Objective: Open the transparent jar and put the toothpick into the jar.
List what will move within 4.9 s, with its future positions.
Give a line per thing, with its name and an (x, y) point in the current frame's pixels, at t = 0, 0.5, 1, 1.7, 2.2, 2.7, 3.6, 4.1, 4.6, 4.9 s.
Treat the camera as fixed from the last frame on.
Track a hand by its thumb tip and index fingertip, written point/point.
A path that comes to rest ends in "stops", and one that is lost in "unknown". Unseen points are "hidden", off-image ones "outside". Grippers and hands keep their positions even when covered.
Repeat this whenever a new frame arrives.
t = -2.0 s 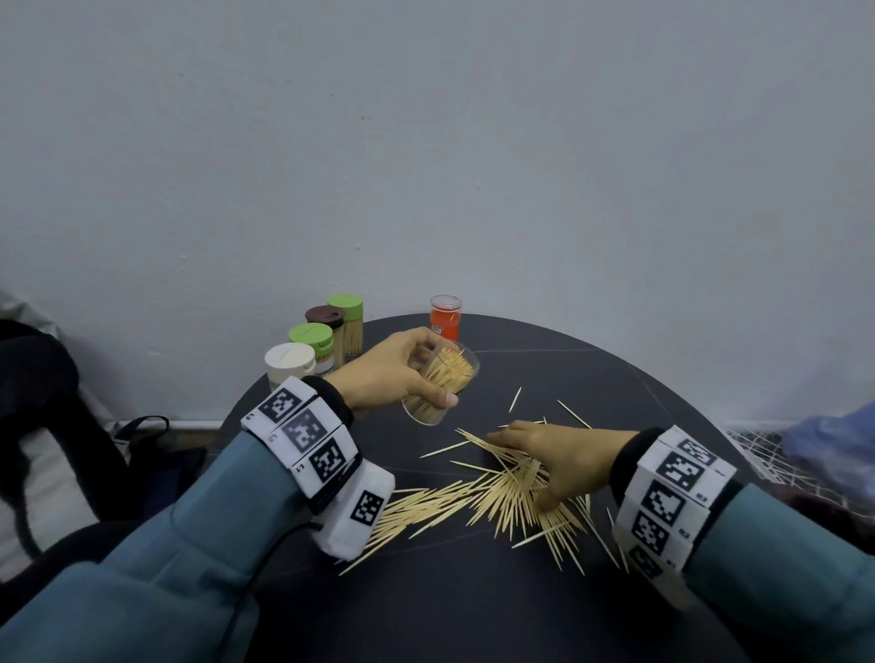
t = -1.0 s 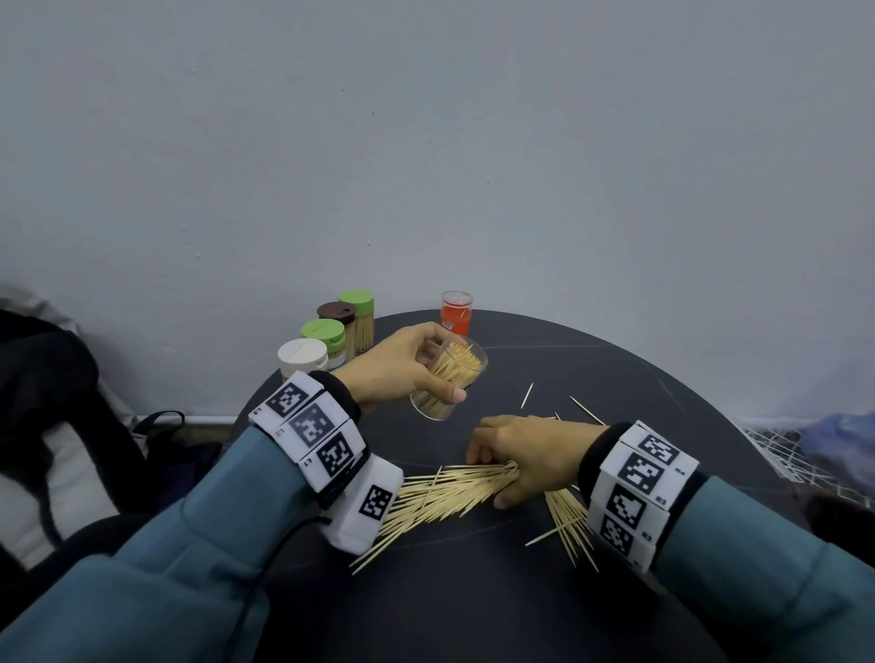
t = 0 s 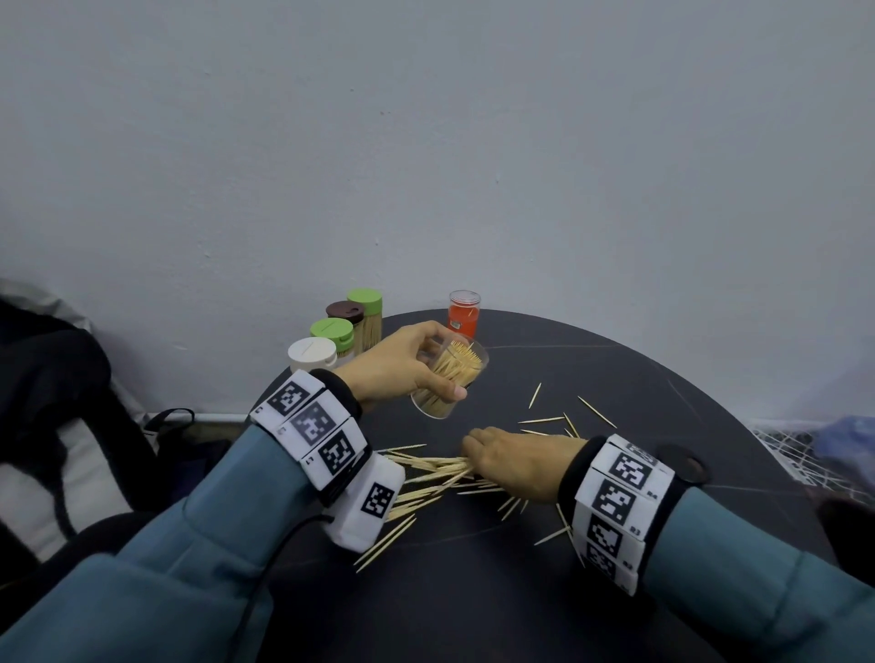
transparent toothpick jar: (450, 376) (443, 367) (448, 382) (466, 398) (466, 399) (463, 402) (468, 406) (466, 404) (462, 394) (459, 391)
bunch of toothpicks: (451, 470) (488, 398) (508, 310) (505, 290) (522, 298) (500, 342) (493, 367) (485, 365) (471, 362) (468, 363)
left hand: (467, 395)/(466, 349) (462, 383)/(456, 335) (466, 398)/(465, 352) (485, 408)/(484, 366) (482, 410)/(483, 366) (483, 411)/(483, 367) (485, 418)/(490, 372) (482, 414)/(483, 369) (478, 400)/(478, 363) (477, 396)/(478, 360)
right hand: (488, 460)/(471, 455) (494, 412)/(501, 417) (508, 320)/(504, 334) (501, 307)/(491, 318) (510, 302)/(484, 297) (483, 352)/(462, 343) (492, 333)/(465, 340) (494, 338)/(472, 329) (483, 330)/(452, 322) (490, 335)/(475, 299)

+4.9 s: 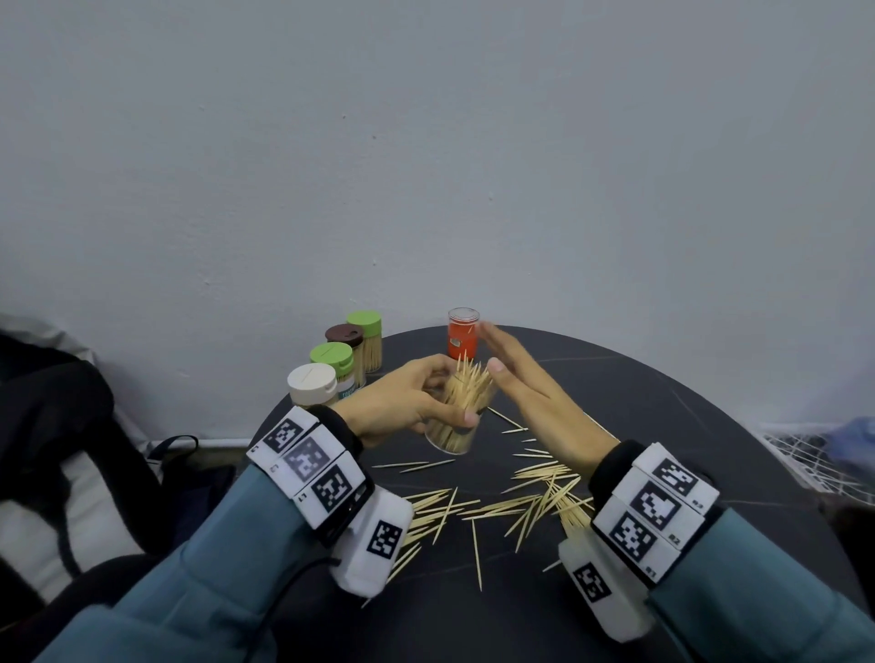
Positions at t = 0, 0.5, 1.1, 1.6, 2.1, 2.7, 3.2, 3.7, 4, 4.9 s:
transparent toothpick jar: (459, 414) (449, 400) (421, 377) (389, 371) (315, 367) (360, 366) (367, 368) (371, 374) (375, 377) (421, 393)
bunch of toothpicks: hidden hidden (414, 525) (414, 525) (414, 525) (409, 527) (393, 530) (405, 510) (452, 487) (484, 306)
left hand: (478, 419)/(478, 382) (467, 401)/(463, 364) (437, 392)/(433, 339) (400, 385)/(396, 331) (332, 384)/(322, 331) (379, 378)/(366, 334) (384, 378)/(370, 335) (390, 385)/(377, 340) (393, 389)/(380, 342) (440, 404)/(434, 359)
right hand: (488, 357)/(472, 321) (459, 366)/(440, 332) (418, 348)/(421, 346) (419, 305)/(408, 316) (405, 419)/(397, 407) (403, 558)/(373, 478) (392, 533)/(385, 504) (424, 500)/(424, 482) (450, 479)/(454, 476) (470, 293)/(477, 290)

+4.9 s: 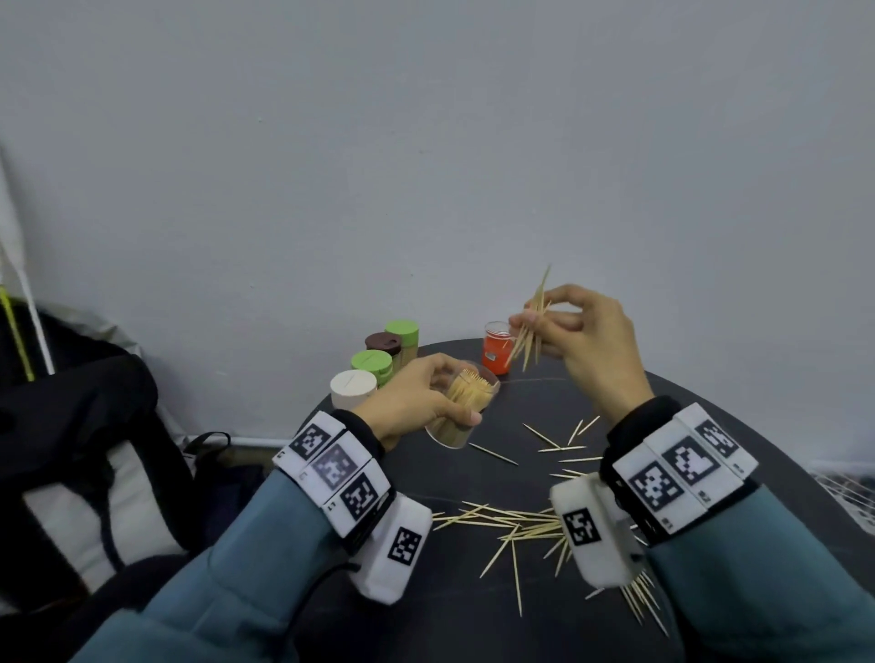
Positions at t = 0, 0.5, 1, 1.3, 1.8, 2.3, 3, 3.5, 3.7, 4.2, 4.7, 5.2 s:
transparent toothpick jar: (462, 406) (484, 403) (508, 418) (506, 420) (499, 405) (557, 411) (652, 441) (615, 414) (611, 415) (597, 417) (561, 391) (454, 372)
black jar lid: (742, 519) (742, 519) hidden hidden hidden hidden (741, 514) (704, 372) (676, 365) (640, 357) (608, 351) (492, 341)
bunch of toothpicks: (532, 323) (495, 369) (521, 381) (515, 387) hidden hidden hidden hidden hidden hidden hidden hidden
left hand: (482, 418)/(475, 372) (499, 415)/(498, 370) (524, 434)/(527, 391) (529, 430)/(529, 390) (519, 413)/(519, 373) (580, 425)/(578, 377) (677, 453)/(672, 401) (638, 409)/(629, 379) (635, 406)/(630, 375) (622, 415)/(613, 376) (587, 391)/(554, 345) (473, 379)/(465, 336)
right hand: (519, 309)/(526, 307) (503, 330)/(488, 340) (527, 349)/(499, 356) (528, 365)/(501, 355) (536, 370)/(504, 347) (621, 370)/(583, 349) (735, 539)/(688, 497) (663, 348)/(636, 353) (640, 344)/(617, 348) (613, 354)/(600, 360) (619, 402)/(610, 383) (648, 475)/(618, 447)

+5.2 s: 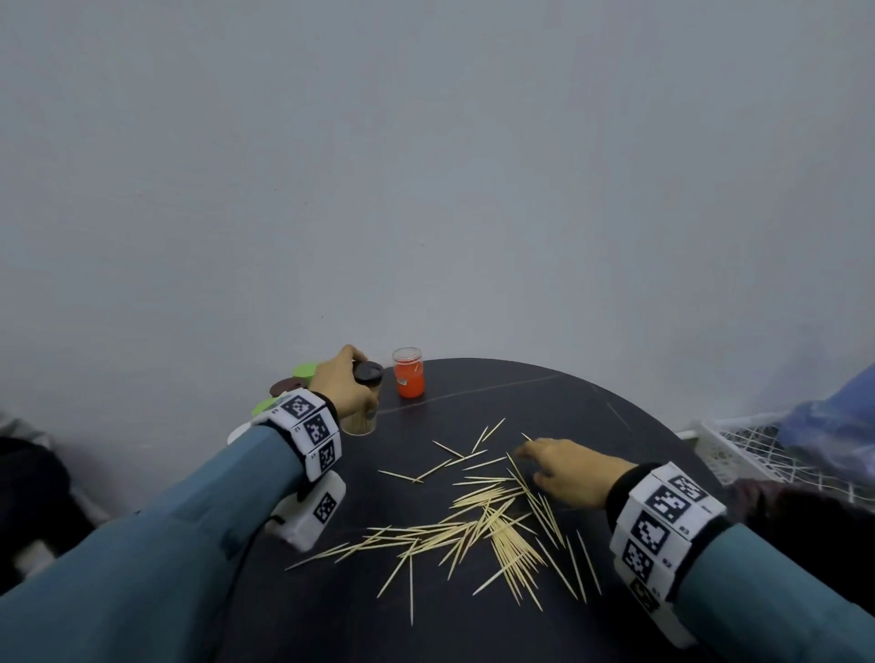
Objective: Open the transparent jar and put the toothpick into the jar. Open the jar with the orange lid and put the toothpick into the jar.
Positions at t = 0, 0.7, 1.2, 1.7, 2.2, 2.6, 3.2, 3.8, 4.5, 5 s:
transparent toothpick jar: (361, 403) hidden hidden hidden hidden (349, 422) stops
black jar lid: (368, 372) hidden hidden hidden hidden (353, 396) stops
orange jar: (409, 379) (409, 379) (424, 382) (441, 385) (460, 400) (476, 459) (482, 467) (462, 444) (437, 435) (435, 434)
clear plastic cap: (407, 357) (407, 357) (424, 357) (442, 357) (481, 370) (491, 418) (492, 421) (583, 444) (602, 483) (602, 483)
left hand: (373, 407)/(363, 368) (398, 387)/(383, 350) (424, 376)/(417, 354) (444, 381)/(434, 349) (493, 408)/(477, 350) (504, 453)/(497, 388) (498, 467)/(500, 432) (475, 455)/(471, 405) (452, 439)/(446, 394) (451, 435)/(444, 392)
right hand: (533, 467)/(510, 446) (534, 477)/(526, 463) (527, 475)/(521, 456) (528, 478)/(521, 462) (522, 448)/(521, 453) (471, 408)/(482, 395) (482, 414)/(474, 396) (566, 452)/(577, 425) (584, 561)/(601, 550) (576, 532)/(591, 514)

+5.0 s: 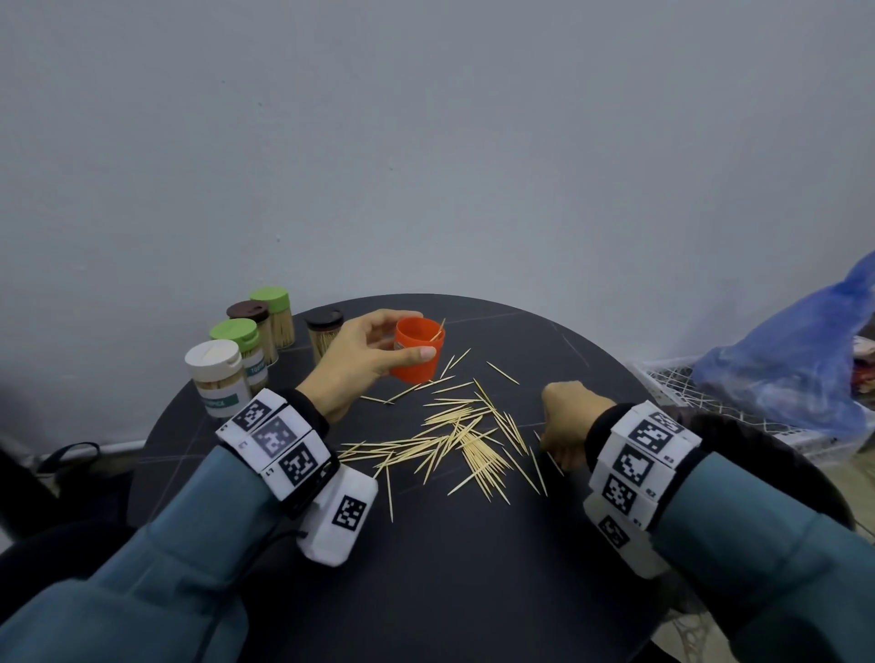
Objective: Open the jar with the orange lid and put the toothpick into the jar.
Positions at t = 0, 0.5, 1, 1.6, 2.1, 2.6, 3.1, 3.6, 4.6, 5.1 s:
orange jar: (417, 350) (418, 350) (420, 351) (420, 352) (419, 352) (419, 354) (418, 359) (421, 363) (405, 349) (396, 340)
bunch of toothpicks: (483, 461) (483, 461) (483, 457) (477, 448) (469, 431) (462, 415) (489, 335) (432, 307) (406, 322) (391, 315)
left hand: (432, 351)/(422, 313) (434, 353)/(424, 313) (434, 353)/(425, 314) (438, 355)/(427, 316) (438, 358)/(428, 317) (439, 359)/(428, 319) (435, 361)/(427, 322) (436, 362)/(427, 326) (420, 342)/(410, 306) (409, 334)/(397, 299)
right hand: (539, 441)/(552, 427) (538, 406)/(536, 395) (455, 450)/(487, 427) (458, 469)/(482, 439) (475, 433)/(471, 424) (476, 422)/(471, 418) (483, 313)/(472, 313) (427, 296)/(408, 305) (460, 346)/(464, 332) (476, 392)/(480, 386)

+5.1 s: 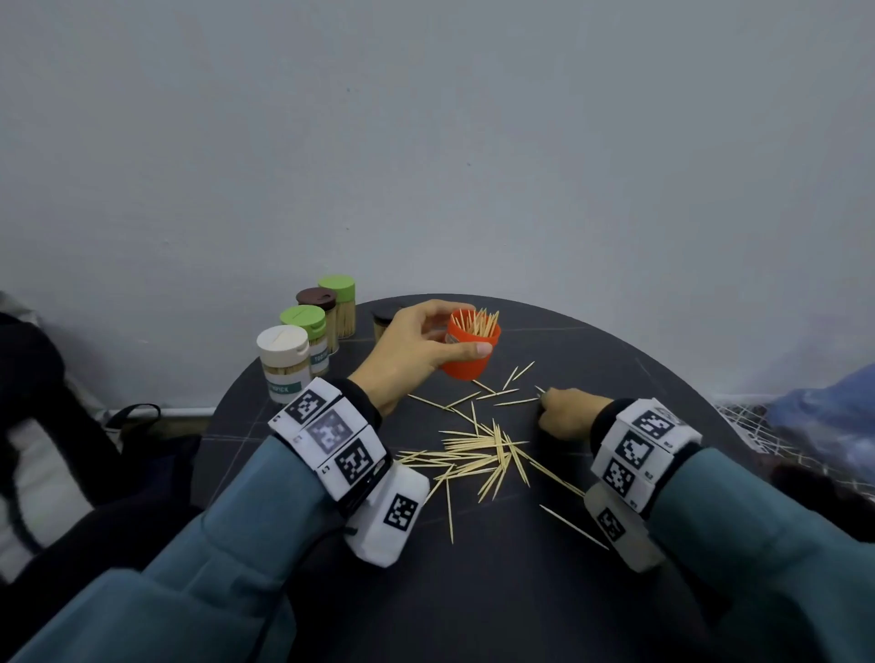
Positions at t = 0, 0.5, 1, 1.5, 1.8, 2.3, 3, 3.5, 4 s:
orange jar: (470, 347) (472, 350) (471, 350) (471, 352) (471, 352) (468, 351) (479, 364) stops
bunch of toothpicks: (476, 323) (479, 325) (478, 325) (478, 327) (477, 327) (474, 326) (487, 339) hidden hidden
bunch of toothpicks: (473, 454) (464, 453) (458, 452) (444, 445) (445, 439) (475, 392) (539, 254) (492, 335) hidden
left hand: (487, 344)/(475, 304) (488, 348)/(478, 307) (487, 346)/(477, 305) (488, 352)/(475, 311) (489, 349)/(475, 308) (486, 348)/(474, 306) (498, 362)/(488, 320) (497, 359)/(488, 319) (502, 360)/(467, 314)
right hand: (544, 411)/(546, 404) (474, 493)/(464, 407) (465, 477)/(454, 421) (461, 434)/(457, 413) (477, 438)/(463, 417) (497, 411)/(483, 397) (534, 240)/(515, 245) (497, 293)/(477, 297) (488, 323)/(459, 313)

